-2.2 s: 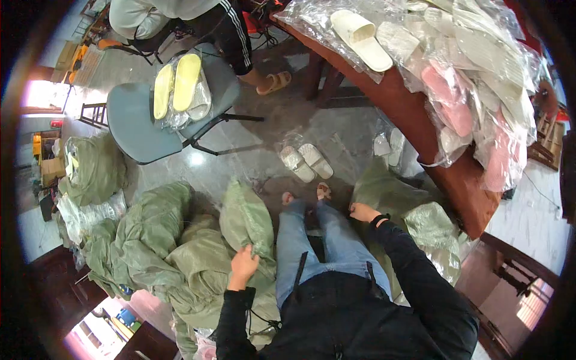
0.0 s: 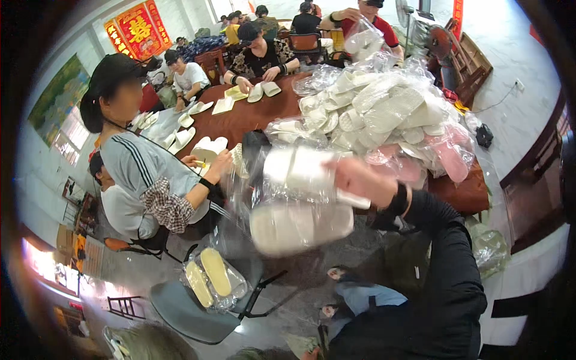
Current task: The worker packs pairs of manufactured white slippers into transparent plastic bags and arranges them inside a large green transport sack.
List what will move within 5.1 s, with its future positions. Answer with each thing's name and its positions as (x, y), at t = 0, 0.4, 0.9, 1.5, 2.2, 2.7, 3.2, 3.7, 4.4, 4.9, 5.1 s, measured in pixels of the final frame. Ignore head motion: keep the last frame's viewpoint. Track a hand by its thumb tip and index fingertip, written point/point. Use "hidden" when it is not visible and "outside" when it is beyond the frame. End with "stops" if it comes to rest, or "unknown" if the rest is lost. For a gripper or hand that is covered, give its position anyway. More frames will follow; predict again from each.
green woven sack: (301, 346) (297, 329) (295, 317) outside (151, 352) (137, 326) (117, 314) (89, 289) (79, 243) (80, 215) (78, 207)
pair of white slippers in a clear plastic bag: (297, 202) (310, 111) (310, 111) hidden hidden hidden hidden hidden hidden hidden hidden
left hand: (303, 337)/(292, 338) (311, 331)/(303, 338) (304, 335)/(294, 334) outside outside (132, 338)/(140, 333) (103, 319)/(101, 312) (79, 298)/(78, 296) (68, 256)/(72, 256) (76, 226)/(81, 226) (77, 219)/(84, 222)
right hand: (325, 166)/(326, 169) (320, 136)/(318, 136) (330, 314)/(324, 310) outside (167, 351)/(157, 345) (140, 346)/(134, 344) (122, 278)/(126, 272) (103, 267)/(107, 270) (89, 209)/(88, 211) (80, 210)/(81, 209) (76, 227)/(77, 229)

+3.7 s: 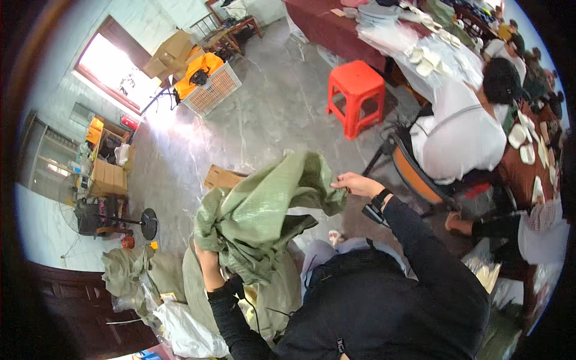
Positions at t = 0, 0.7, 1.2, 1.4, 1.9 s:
green woven sack: (264, 211) (262, 84) (286, 42) (292, 27) (295, 35)
left hand: (214, 229)/(208, 216) (189, 88)/(202, 91) (250, 50)/(256, 56) (265, 42)/(272, 55) (274, 47)/(279, 50)
right hand: (333, 182)/(330, 185) (354, 57)/(346, 57) (296, 34)/(295, 34) (263, 53)/(259, 56) (263, 35)/(263, 38)

